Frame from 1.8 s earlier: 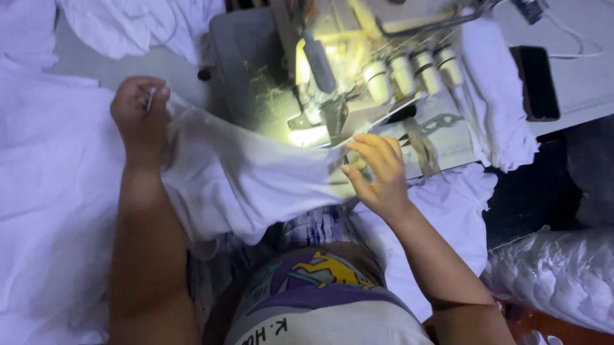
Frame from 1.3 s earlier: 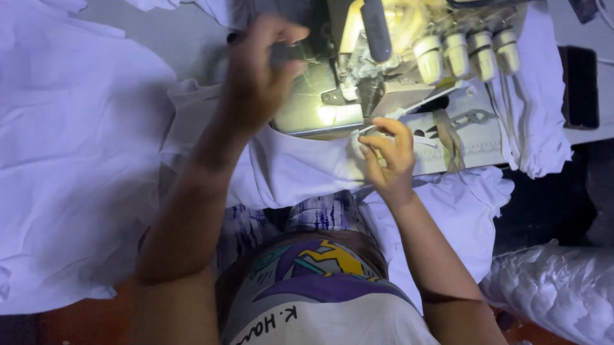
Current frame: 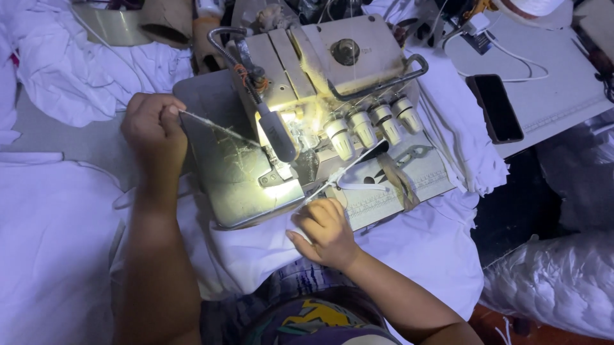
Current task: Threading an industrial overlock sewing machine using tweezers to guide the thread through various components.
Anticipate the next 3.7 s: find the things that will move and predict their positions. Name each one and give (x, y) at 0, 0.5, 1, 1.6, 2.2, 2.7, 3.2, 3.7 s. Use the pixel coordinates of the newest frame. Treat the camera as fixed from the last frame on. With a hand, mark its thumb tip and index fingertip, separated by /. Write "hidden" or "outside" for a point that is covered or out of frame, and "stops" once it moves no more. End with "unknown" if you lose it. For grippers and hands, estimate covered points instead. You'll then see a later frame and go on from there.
white stitched thread chain: (221, 128) (209, 128) (205, 130) (195, 131) (189, 136) (187, 146) (239, 147) (244, 151)
thread snips: (407, 158) (407, 158) (407, 158) (407, 158) (407, 158) (407, 158) (407, 158) (400, 173)
left hand: (173, 105)/(180, 111) (139, 117)/(153, 110) (117, 121)/(131, 112) (87, 125)/(98, 115) (59, 135)/(67, 122) outside (255, 158)/(247, 149) (220, 146)/(230, 156)
right hand: (289, 232)/(294, 220) (287, 234)/(297, 223) (284, 234)/(295, 223) (285, 235)/(292, 223) (285, 235)/(292, 223) (283, 234)/(290, 222) (293, 237)/(292, 226) (407, 169)/(396, 158)

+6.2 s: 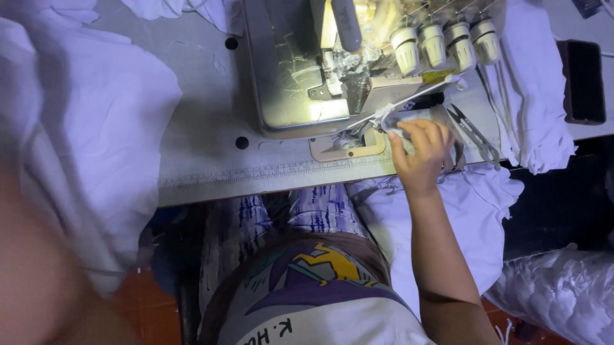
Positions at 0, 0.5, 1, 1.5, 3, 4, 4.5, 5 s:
white garment: (43, 134) (51, 116) hidden hidden hidden hidden hidden hidden
metal tweezers: hidden hidden hidden outside (362, 154) (394, 110) (384, 194) (468, 157)
metal cloth plate of the sewing machine: (291, 62) (286, 69) (283, 57) (282, 85) (238, 56) (199, 1) stops
cream hinged looper cover: (386, 94) (386, 94) (386, 94) (386, 94) (386, 94) (387, 101) (378, 149) (383, 148)
left hand: (121, 81)/(97, 32) (264, 134)/(251, 96) (290, 101)/(297, 88) (262, 27)/outside (264, 124)/(292, 124) (317, 70)/(303, 54) (286, 43)/(303, 16) (274, 20)/(277, 5)
right hand: (391, 132)/(398, 129) (351, 145)/(350, 130) (404, 128)/(404, 123) outside (352, 144)/(362, 143) (380, 87)/(391, 101) (376, 183)/(390, 180) (452, 142)/(451, 147)

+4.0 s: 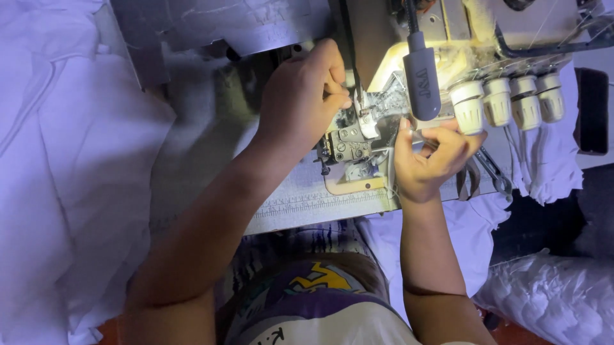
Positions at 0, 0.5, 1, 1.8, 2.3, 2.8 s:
metal tweezers: (427, 147) (402, 227) (494, 194) hidden hidden hidden
cream hinged looper cover: (417, 134) (396, 177) (402, 176) stops
left hand: (344, 98)/(335, 84) (310, 65)/(337, 38) (301, 40)/(308, 24) (185, 91)/(187, 95) (338, 84)/(335, 91) (354, 100)/(340, 81)
right hand: (411, 119)/(426, 138) (394, 215)/(409, 213) (477, 177)/(475, 180) (510, 100)/(515, 107) unknown

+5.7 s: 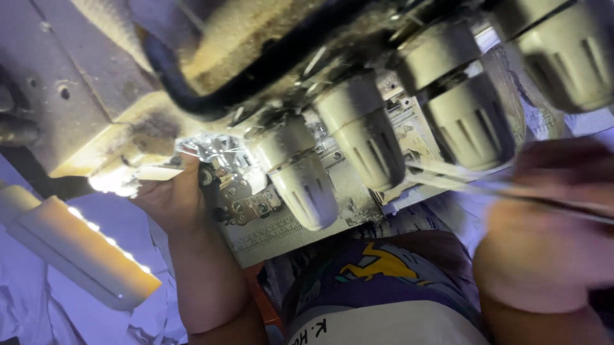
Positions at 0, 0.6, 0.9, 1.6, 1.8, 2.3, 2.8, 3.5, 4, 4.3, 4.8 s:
metal tweezers: (508, 192) (402, 168) (417, 155) (414, 164) (429, 155) hidden (550, 181) (401, 212) (467, 311) (453, 328) outside
thin white thread: hidden hidden hidden hidden hidden hidden hidden (314, 171) (322, 238) (299, 247) (333, 241)
left hand: (196, 150)/(122, 145) (197, 152)/(126, 150) (200, 151)/(131, 153) (253, 230)/(170, 231) (300, 185)/(311, 181) (297, 166)/(305, 202) (284, 173)/(305, 201) (400, 321)/(411, 341) (378, 309)/(381, 318) outside/(381, 344) (370, 341)/outside
right hand: (572, 213)/(532, 198) (335, 156)/(369, 165) (383, 161)/(411, 146) (412, 161)/(421, 143) (416, 156)/(438, 139) unknown

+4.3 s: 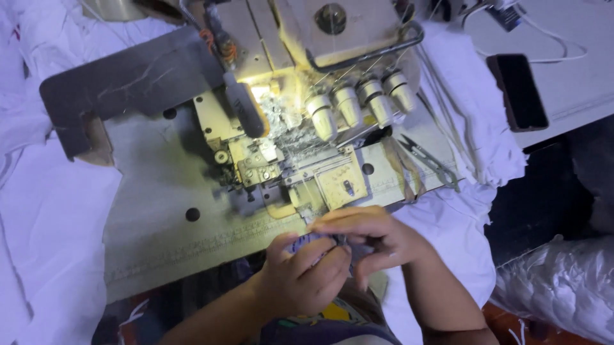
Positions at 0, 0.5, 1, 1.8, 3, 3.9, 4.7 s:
metal tweezers: (384, 253) (375, 267) (387, 282) (372, 244) (432, 339) (471, 307) (408, 262)
thin white thread: (299, 187) (320, 188) (316, 191) (323, 184) (294, 170) (306, 167) (306, 193)
left hand: (349, 267)/(343, 264) (336, 262)/(342, 268) (348, 266)/(339, 265) (373, 313)/(377, 310) (326, 225)/(321, 240) (348, 212)/(342, 220) (363, 317)/(382, 312)
right hand: (363, 286)/(322, 227) (344, 274)/(337, 270) (353, 271)/(341, 281) (343, 238)/(339, 239) (406, 334)/outside (444, 318)/(429, 343) (379, 253)/(374, 265)

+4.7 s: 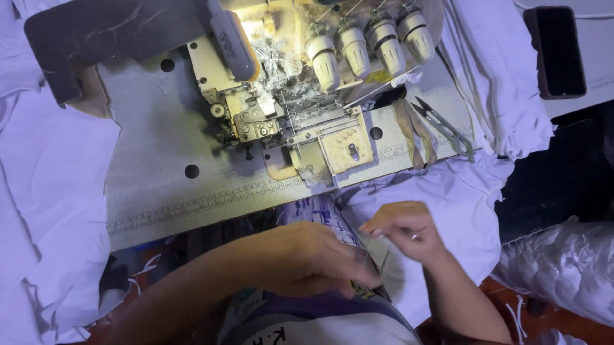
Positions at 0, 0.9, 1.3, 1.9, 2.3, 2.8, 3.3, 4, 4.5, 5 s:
metal tweezers: (408, 237) (416, 193) (373, 198) (445, 219) (455, 206) (368, 192) (373, 181) (410, 134) (381, 146) (402, 160)
thin white thread: (302, 158) (307, 152) (299, 161) (294, 118) (311, 133) (309, 119) (309, 115) (317, 109) (311, 110) (305, 111)
left hand: (352, 289)/(373, 286) (356, 237)/(335, 251) (340, 289)/(337, 287) (332, 168)/(329, 182) (357, 180)/(344, 201) (323, 157)/(308, 184) (332, 163)/(333, 147) (307, 146)/(322, 147) (308, 154)/(318, 155) (315, 142)/(320, 150)
right hand: (378, 226)/(372, 237) (383, 183)/(394, 159) (345, 192)/(339, 199) (418, 214)/(416, 210) (400, 224)/(409, 157) (338, 184)/(334, 166) (344, 171)/(345, 171) (386, 121)/(381, 97) (367, 133)/(358, 139) (409, 165)/(410, 149)

